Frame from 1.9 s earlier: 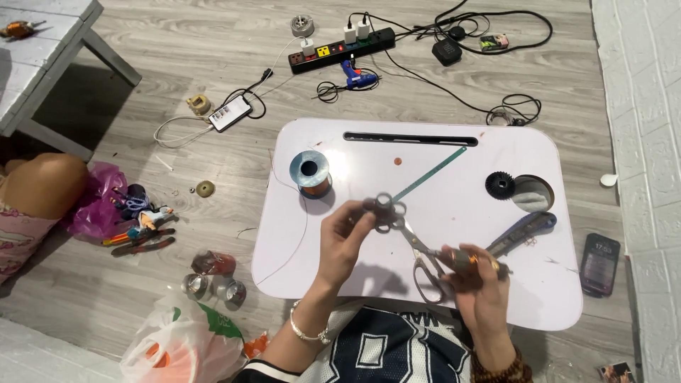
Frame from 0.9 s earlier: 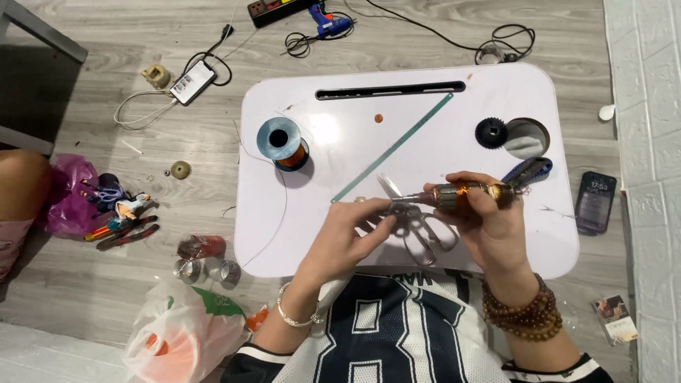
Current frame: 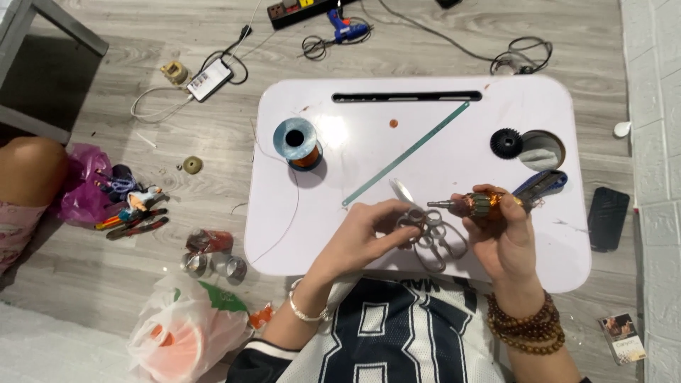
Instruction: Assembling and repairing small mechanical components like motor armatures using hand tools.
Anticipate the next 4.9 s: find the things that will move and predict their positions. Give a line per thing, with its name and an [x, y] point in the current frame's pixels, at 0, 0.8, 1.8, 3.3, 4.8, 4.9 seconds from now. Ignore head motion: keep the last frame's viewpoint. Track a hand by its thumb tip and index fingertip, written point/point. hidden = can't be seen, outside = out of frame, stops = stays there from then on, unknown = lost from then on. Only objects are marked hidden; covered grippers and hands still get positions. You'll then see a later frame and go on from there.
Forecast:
copper-wound motor armature: [481, 205] [475, 207] [477, 215] [459, 216] [440, 220] [433, 226]
metal multi-ring tool: [422, 228] [421, 232] [407, 225] [423, 214] [415, 242] [431, 257]
left hand: [418, 233]/[424, 215] [416, 237]/[422, 217] [409, 225]/[412, 217] [424, 220]/[427, 205] [429, 251]/[429, 233] [434, 273]/[438, 249]
right hand: [510, 195]/[483, 190] [503, 197]/[477, 194] [505, 207]/[481, 199] [443, 207]/[438, 207] [413, 229]/[428, 195] [411, 234]/[423, 206]

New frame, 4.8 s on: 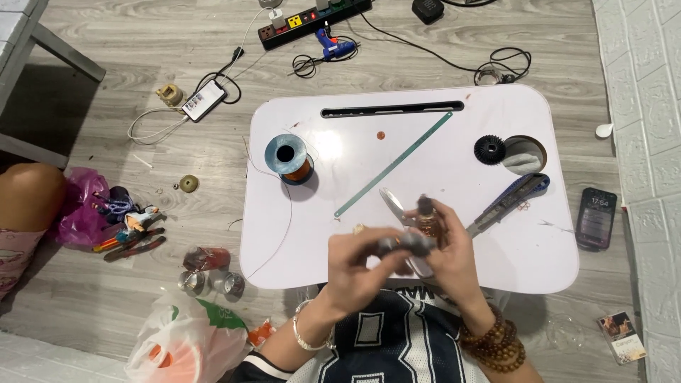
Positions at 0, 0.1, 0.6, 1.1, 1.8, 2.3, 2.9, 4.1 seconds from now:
copper-wound motor armature: [429, 223] [422, 229] [449, 258] [530, 224] [491, 254] [479, 173] [445, 236] [444, 192]
metal multi-ring tool: [402, 246] [418, 260] [368, 165] [346, 213] [367, 207] [412, 270] [375, 188] [412, 257]
left hand: [417, 254]/[415, 236] [422, 275]/[425, 252] [379, 168]/[375, 156] [355, 218]/[352, 207] [377, 210]/[378, 201] [410, 272]/[420, 264] [376, 192]/[370, 186] [405, 251]/[411, 254]
right hand: [402, 233]/[416, 199] [401, 238]/[412, 210] [424, 263]/[438, 216] [511, 224]/[507, 198] [482, 254]/[471, 243] [486, 153]/[474, 147] [440, 230]/[431, 222] [432, 191]/[427, 182]

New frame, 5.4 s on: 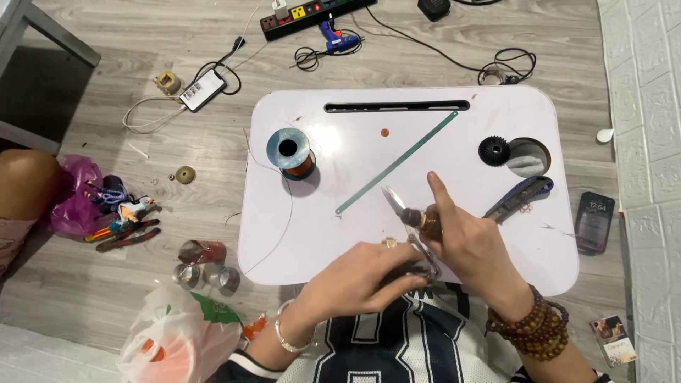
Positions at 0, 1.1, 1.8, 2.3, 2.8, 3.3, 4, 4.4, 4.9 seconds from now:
copper-wound motor armature: [432, 223] [437, 251] [420, 268] [448, 257] [462, 228] [441, 242] [449, 250] [427, 260] [423, 267]
metal multi-ring tool: [417, 266] [387, 232] [395, 215] [401, 220] [415, 260] [414, 251] [382, 221] [390, 217] [388, 214]
left hand: [421, 281]/[428, 264] [386, 229]/[393, 225] [396, 211]/[388, 207] [411, 225]/[408, 208] [414, 258]/[424, 241] [412, 256]/[418, 238] [376, 215]/[388, 209] [383, 215]/[391, 193] [395, 214]/[386, 190]
right hand: [424, 232]/[436, 172] [415, 261]/[416, 251] [394, 275]/[400, 260] [423, 267]/[424, 251] [440, 239]/[442, 229] [427, 237]/[425, 217] [429, 258]/[424, 225] [411, 268]/[407, 242] [407, 274]/[401, 250]

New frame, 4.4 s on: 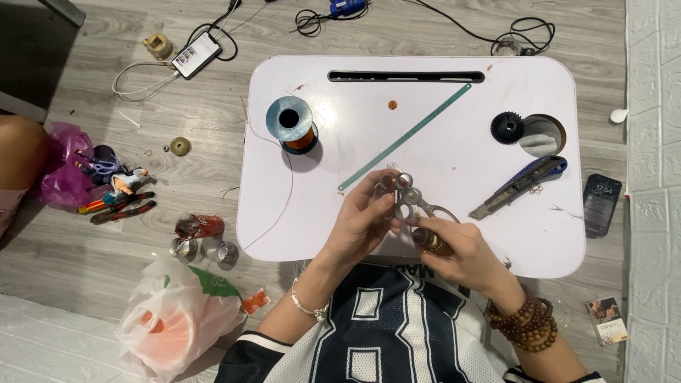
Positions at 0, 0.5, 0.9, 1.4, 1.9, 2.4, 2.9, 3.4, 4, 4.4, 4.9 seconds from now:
copper-wound motor armature: [432, 242] [428, 249] [445, 242] [453, 218] [427, 229] [467, 215] [455, 197] [433, 244] [432, 289] [448, 301] [474, 363]
metal multi-ring tool: [396, 197] [394, 193] [410, 205] [421, 234] [400, 212] [390, 231] [423, 247] [381, 210] [359, 206] [338, 179] [322, 165]
left hand: [389, 194]/[398, 171] [402, 193]/[392, 168] [414, 208]/[418, 187] [412, 224]/[426, 211] [407, 209]/[410, 195] [400, 222]/[405, 219] [435, 238]/[437, 236] [381, 191]/[394, 187] [344, 184]/[356, 184] [328, 168]/[334, 163] [312, 155]/[315, 153]
right hand: [415, 250]/[412, 222] [410, 256]/[405, 231] [429, 244]/[422, 225] [429, 226]/[436, 200] [419, 234]/[420, 197] [441, 228]/[444, 177] [424, 208]/[468, 135] [419, 255]/[432, 176] [407, 298]/[400, 272] [419, 306]/[422, 269] [444, 367]/[429, 338]

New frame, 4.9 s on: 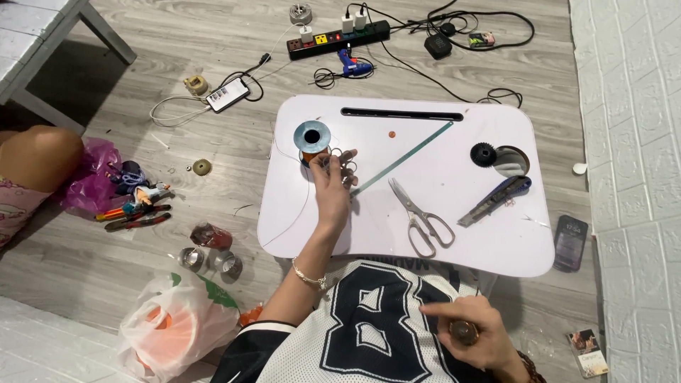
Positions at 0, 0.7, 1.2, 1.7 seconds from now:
copper-wound motor armature: [464, 331] [565, 274] [605, 139] [585, 144]
metal multi-ring tool: [339, 168] [390, 202] [411, 244] [406, 232]
left hand: [332, 158]/[335, 158] [392, 207]/[405, 197] [407, 243]/[419, 237] [405, 227]/[412, 223]
right hand: [438, 339]/[425, 310] [511, 269]/[515, 259] [561, 138]/[559, 118] [557, 137]/[555, 121]

